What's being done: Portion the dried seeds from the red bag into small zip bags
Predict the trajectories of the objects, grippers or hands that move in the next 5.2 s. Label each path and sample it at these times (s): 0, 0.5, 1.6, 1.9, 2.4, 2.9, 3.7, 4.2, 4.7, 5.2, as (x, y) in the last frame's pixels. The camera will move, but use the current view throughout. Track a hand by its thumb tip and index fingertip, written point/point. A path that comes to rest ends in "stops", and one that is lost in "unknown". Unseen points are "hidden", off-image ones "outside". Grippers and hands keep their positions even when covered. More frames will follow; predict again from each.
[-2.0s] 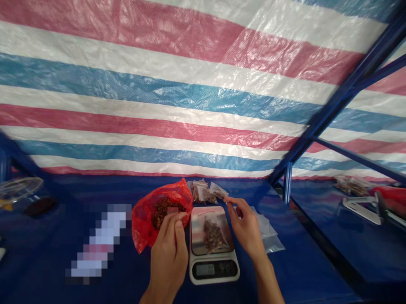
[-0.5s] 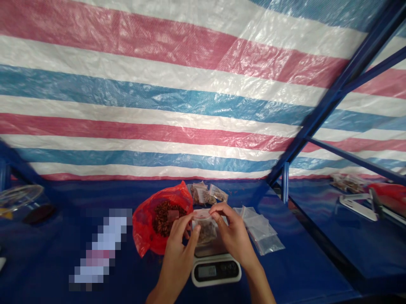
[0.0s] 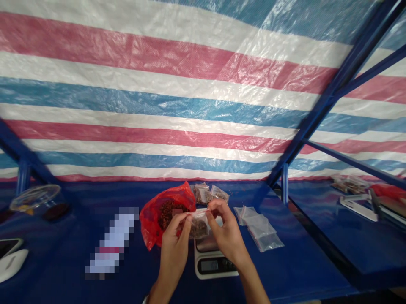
small zip bag of seeds: (200, 224) (200, 223) (221, 194) (226, 195) stops
small clear zip bag: (248, 216) (248, 216) (248, 216) (248, 216) (251, 212) (216, 212) (194, 217) (204, 217) (180, 217) (119, 210)
left hand: (191, 217)/(193, 217) (194, 215)/(194, 215) (188, 218)/(188, 208) (192, 221)/(195, 212) (191, 222)/(196, 212) (209, 231)/(201, 211) (184, 214)/(189, 206) (205, 223)/(209, 215) (188, 213)/(191, 209) (133, 207)/(134, 209)
right hand: (208, 211)/(208, 207) (203, 211)/(202, 204) (232, 196)/(230, 194) (230, 202)/(224, 199) (252, 219)/(250, 210) (219, 217)/(216, 213) (201, 226)/(196, 225) (209, 226)/(205, 229) (210, 220)/(204, 217) (178, 214)/(171, 210)

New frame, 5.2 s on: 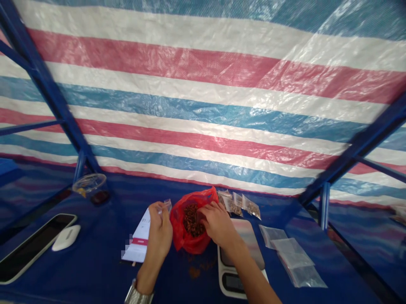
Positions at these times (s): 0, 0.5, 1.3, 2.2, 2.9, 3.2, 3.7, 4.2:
small clear zip bag: (165, 208) (184, 208) (175, 209) (196, 214) (192, 215) (184, 209) (183, 218) (181, 213)
small clear scoop cup: (200, 216) (201, 211) (203, 212) (201, 211) (201, 211) (212, 200) (199, 222) (203, 210)
left hand: (165, 205)/(164, 206) (188, 213)/(185, 207) (181, 207)/(174, 200) (196, 219)/(197, 204) (201, 217)/(193, 197) (188, 208)/(182, 195) (187, 220)/(183, 208) (189, 216)/(185, 203)
right hand: (203, 218)/(197, 214) (206, 214)/(198, 205) (207, 215)/(203, 208) (206, 215)/(194, 210) (210, 215)/(194, 206) (216, 208)/(205, 196) (206, 227)/(195, 220) (207, 214)/(201, 207)

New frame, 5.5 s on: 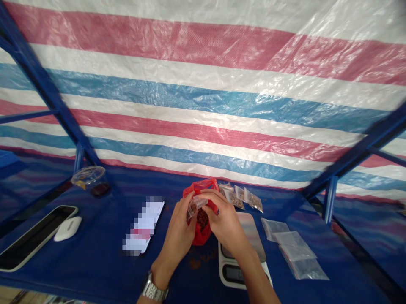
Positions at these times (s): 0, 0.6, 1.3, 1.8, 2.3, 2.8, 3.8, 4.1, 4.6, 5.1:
small clear zip bag: (192, 209) (180, 204) (194, 211) (243, 231) (195, 210) (185, 219) (174, 217) (171, 216) (163, 215) (158, 224)
small clear scoop cup: (200, 203) (198, 211) (202, 213) (205, 216) (205, 216) (204, 216) (206, 218) (205, 218) (201, 219) (208, 205)
left hand: (192, 214)/(194, 194) (188, 204)/(180, 187) (200, 218)/(193, 192) (191, 211)/(196, 207) (194, 204)/(196, 200) (196, 220)/(185, 224) unknown
right hand: (207, 207)/(195, 202) (205, 207)/(200, 194) (206, 211)/(201, 207) (246, 219)/(241, 218) (210, 206)/(201, 204) (205, 220)/(196, 215) (216, 229)/(202, 213) (215, 228)/(201, 215) (204, 226)/(194, 217) (208, 208)/(204, 204)

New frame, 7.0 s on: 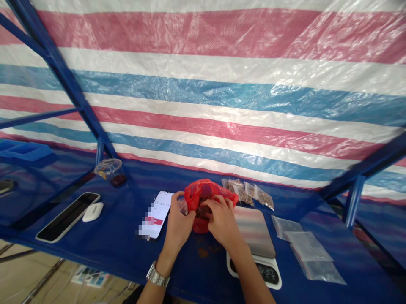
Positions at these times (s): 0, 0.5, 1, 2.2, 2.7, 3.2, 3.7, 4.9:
small clear zip bag: (182, 205) (182, 205) (194, 210) (194, 214) (231, 224) (258, 230) (258, 230) (247, 238)
small clear scoop cup: (205, 210) (204, 208) (203, 203) (208, 202) hidden hidden hidden hidden
left hand: (192, 211)/(185, 193) (195, 205)/(186, 191) (202, 209)/(201, 199) (197, 220)/(194, 203) (230, 233)/(217, 212) (219, 222)/(220, 214) (217, 220)/(221, 213) (231, 236)/(229, 218)
right hand: (213, 215)/(201, 209) (212, 211)/(204, 203) (209, 205)/(200, 199) (207, 208)/(201, 197) (237, 206)/(234, 209) (272, 201)/(264, 197) (274, 201)/(266, 198) (250, 219)/(249, 224)

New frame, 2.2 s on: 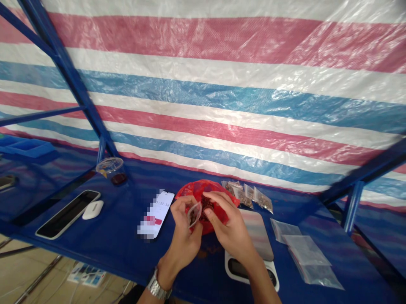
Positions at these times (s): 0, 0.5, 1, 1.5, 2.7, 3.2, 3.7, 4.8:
small clear zip bag: (193, 215) (230, 225) (256, 231) (256, 231) (246, 239) (179, 212) (187, 212) (178, 212)
small clear scoop cup: (207, 203) hidden hidden hidden hidden (207, 211) stops
left hand: (196, 220)/(194, 204) (229, 234)/(217, 213) (218, 223)/(219, 215) (216, 221)/(220, 214) (230, 237)/(228, 219) (189, 211)/(187, 211) (189, 218)/(189, 213) (194, 208)/(188, 205)
right hand: (207, 209)/(201, 198) (236, 207)/(234, 210) (271, 204)/(263, 199) (273, 203)/(265, 200) (249, 221)/(248, 226) (207, 210)/(207, 199) (210, 214)/(202, 204) (213, 218)/(200, 209)

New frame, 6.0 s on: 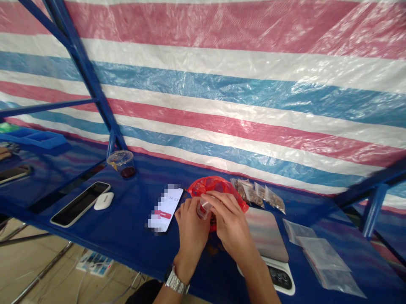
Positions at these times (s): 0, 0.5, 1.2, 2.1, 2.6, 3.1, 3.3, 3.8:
small clear zip bag: (202, 211) (196, 207) (194, 207) (191, 206) (226, 226) (265, 242) (269, 244) (269, 244)
small clear scoop cup: (206, 205) (216, 204) (213, 199) (212, 199) hidden hidden hidden hidden
left hand: (205, 208)/(204, 202) (199, 212)/(198, 208) (200, 204)/(199, 208) (197, 202)/(195, 200) (222, 220)/(223, 210) (248, 245)/(250, 217) (244, 248)/(249, 223) (239, 213)/(248, 206)
right hand: (217, 207)/(200, 195) (224, 210)/(212, 201) (217, 203)/(213, 195) (213, 202)/(209, 189) (223, 221)/(217, 207) (274, 221)/(267, 207) (285, 216)/(276, 203) (300, 211)/(287, 201)

